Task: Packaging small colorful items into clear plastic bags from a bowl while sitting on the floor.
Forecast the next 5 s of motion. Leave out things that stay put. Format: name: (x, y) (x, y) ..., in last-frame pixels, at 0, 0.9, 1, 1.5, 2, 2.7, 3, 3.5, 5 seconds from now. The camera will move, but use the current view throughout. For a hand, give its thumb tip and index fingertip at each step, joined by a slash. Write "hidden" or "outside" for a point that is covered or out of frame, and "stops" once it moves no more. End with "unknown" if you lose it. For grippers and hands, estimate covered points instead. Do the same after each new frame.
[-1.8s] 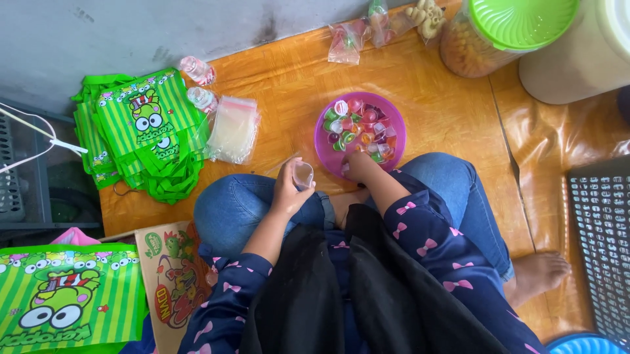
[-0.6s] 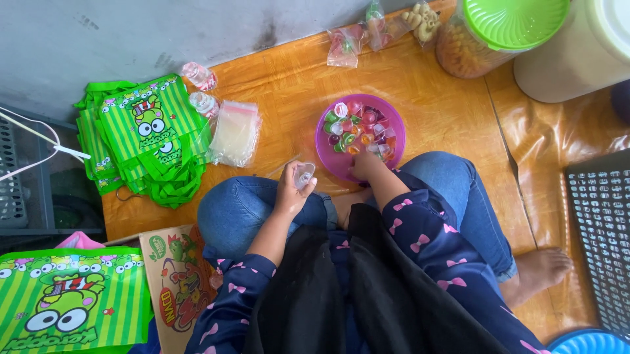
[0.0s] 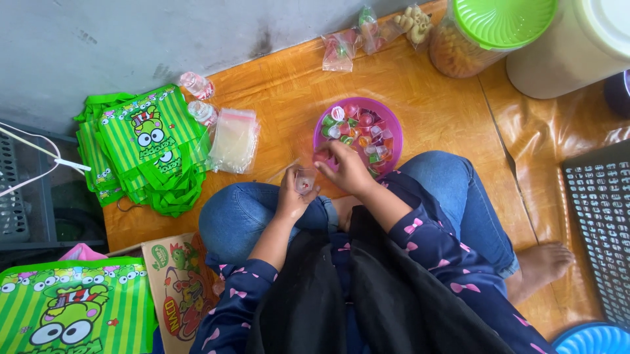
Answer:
clear plastic bag: (305, 181) (294, 177) (295, 177) (303, 179) (306, 184) (305, 183) (307, 185) (310, 189) (316, 204)
red jelly cup: (321, 157) (305, 185) (306, 185) (309, 191) (313, 196) (317, 197) (314, 202) (308, 205) (312, 216)
green jelly cup: hidden hidden hidden (306, 174) (306, 184) (308, 188) (308, 188) (310, 193) (319, 207)
left hand: (321, 186)/(303, 170) (298, 171)/(283, 163) (298, 171)/(284, 162) (322, 185)/(306, 163) (314, 181)/(303, 164) (300, 172)/(299, 163) (293, 172)/(302, 166) (297, 173)/(308, 168) (305, 177)/(322, 178)
right hand: (314, 164)/(316, 148) (356, 175)/(358, 170) (353, 177)/(352, 172) (311, 166)/(303, 158) (365, 163)/(369, 162) (334, 172)/(334, 153) (322, 172)/(328, 163) (322, 156)/(324, 146) (310, 196)/(308, 184)

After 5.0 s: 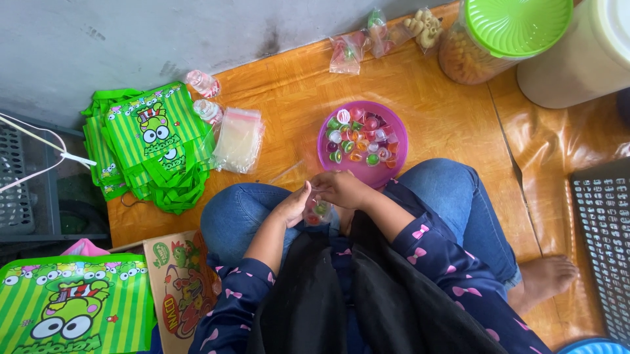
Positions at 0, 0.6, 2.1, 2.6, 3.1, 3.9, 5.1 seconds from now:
clear plastic bag: (318, 206) (316, 194) (320, 204) (317, 201) (317, 206) (318, 199) (318, 191)
left hand: (308, 179)/(325, 180) (311, 178)/(314, 182) (326, 200)/(326, 191) (322, 194)/(318, 186) (325, 202)/(321, 187) (326, 193)/(324, 191) (318, 183)/(314, 182)
right hand: (312, 198)/(310, 186) (324, 179)/(323, 165) (347, 156)/(341, 154) (335, 158)/(339, 148) (319, 190)/(318, 175) (329, 190)/(328, 180) (320, 190)/(320, 184)

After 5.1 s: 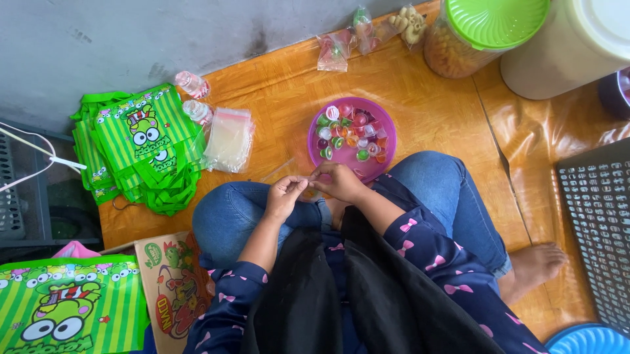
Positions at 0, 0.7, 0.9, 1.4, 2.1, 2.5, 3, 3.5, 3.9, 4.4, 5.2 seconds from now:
clear plastic bag: (310, 189) (312, 189) (312, 189) (310, 186) (355, 84) (356, 73) stops
clear plastic bag: hidden hidden hidden hidden hidden hidden (234, 142) (234, 143) (302, 168) (312, 193) (302, 183)
stack of clear plastic bags: (228, 140) (228, 140) (228, 140) (228, 140) (228, 140) (228, 140) (236, 142) (240, 144) stops
green jelly cup: hidden hidden hidden hidden (349, 90) (353, 77) stops
left hand: (308, 179)/(305, 179) (310, 184)/(308, 183) (310, 183)/(308, 181) (301, 181)/(301, 182) (281, 172)/(275, 160) (238, 155)/(228, 147) (233, 157)/(232, 158) (243, 154)/(240, 151) (295, 183)/(297, 180) (311, 193)/(301, 199) (277, 187)/(281, 185)
right hand: (310, 186)/(310, 180) (313, 185)/(313, 180) (312, 184)/(314, 181) (310, 180)/(315, 177) (387, 83)/(400, 70) (383, 116)/(383, 111) (376, 123)/(376, 119) (371, 132)/(372, 126) (317, 169)/(314, 145) (318, 176)/(318, 170) (322, 182)/(325, 176)

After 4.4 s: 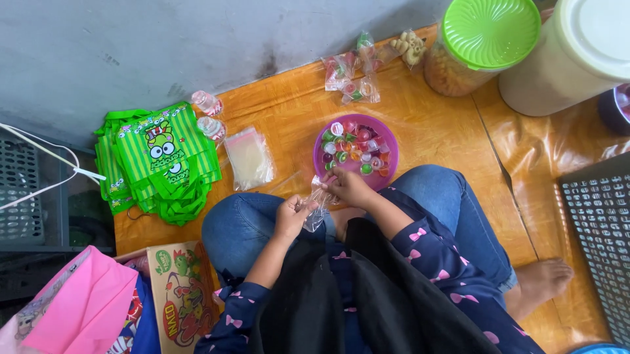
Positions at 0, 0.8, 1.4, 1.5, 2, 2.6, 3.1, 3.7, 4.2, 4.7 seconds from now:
clear plastic bag: (317, 204) (308, 193) (311, 235) (312, 235) (281, 196) (304, 187) stops
left hand: (316, 204)/(306, 210) (284, 197)/(287, 195) (328, 219)/(328, 197) (335, 225)/(333, 205) (279, 178)/(277, 171) (320, 196)/(298, 170) (314, 194)/(301, 172) (315, 196)/(299, 172) (317, 197)/(304, 172) (313, 195)/(298, 170)
right hand: (323, 186)/(324, 180) (327, 191)/(330, 186) (321, 225)/(315, 221) (322, 227)/(314, 222) (366, 177)/(367, 177) (328, 177)/(330, 172) (373, 173)/(375, 167) (347, 168)/(355, 161) (340, 162)/(342, 153) (339, 180)/(344, 178)

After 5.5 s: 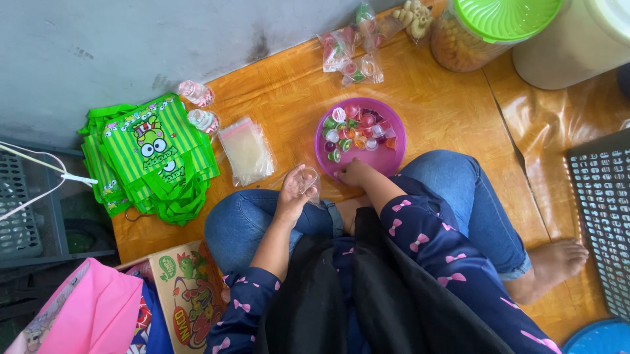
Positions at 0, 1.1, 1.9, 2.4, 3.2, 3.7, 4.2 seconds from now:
clear plastic bag: (309, 184) (314, 187) (319, 189) (320, 190) (322, 190) (324, 192) (324, 186)
green jelly cup: hidden hidden (333, 213) (332, 209) (331, 201) (331, 198) (332, 194)
orange jelly cup: hidden (319, 208) (325, 223) (327, 230) (321, 226) (319, 220) (317, 214)
left hand: (318, 189)/(302, 164) (323, 196)/(306, 167) (322, 198)/(310, 191) (307, 185)/(307, 186) (313, 186)/(313, 183) (319, 187)/(318, 187) (310, 185)/(311, 186)
right hand: (336, 173)/(340, 171) (313, 201)/(311, 187) (336, 198)/(332, 191) (337, 185)/(336, 177) (329, 189)/(329, 180) (323, 192)/(323, 190) (338, 179)/(342, 175)

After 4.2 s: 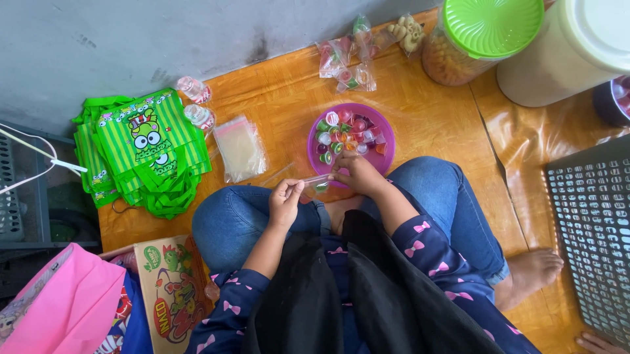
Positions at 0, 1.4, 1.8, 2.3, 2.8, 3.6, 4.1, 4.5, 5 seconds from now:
clear plastic bag: (315, 187) (342, 61) stops
clear plastic bag: hidden (240, 145) (232, 142) (323, 179) (312, 187) (315, 178) (311, 171) (316, 229) (287, 187)
left hand: (301, 182)/(302, 183) (245, 157)/(246, 159) (217, 150)/(216, 151) (305, 191)/(311, 186) (302, 189)/(300, 194) (300, 188)/(295, 182) (286, 179)/(288, 174) (320, 211)/(334, 201) (296, 177)/(288, 163)
right hand: (329, 177)/(333, 174) (348, 156)/(347, 152) (348, 156)/(347, 153) (326, 188)/(321, 173) (321, 180)/(327, 187) (332, 171)/(336, 161) (334, 167)/(336, 160) (330, 216)/(324, 212) (358, 147)/(354, 134)

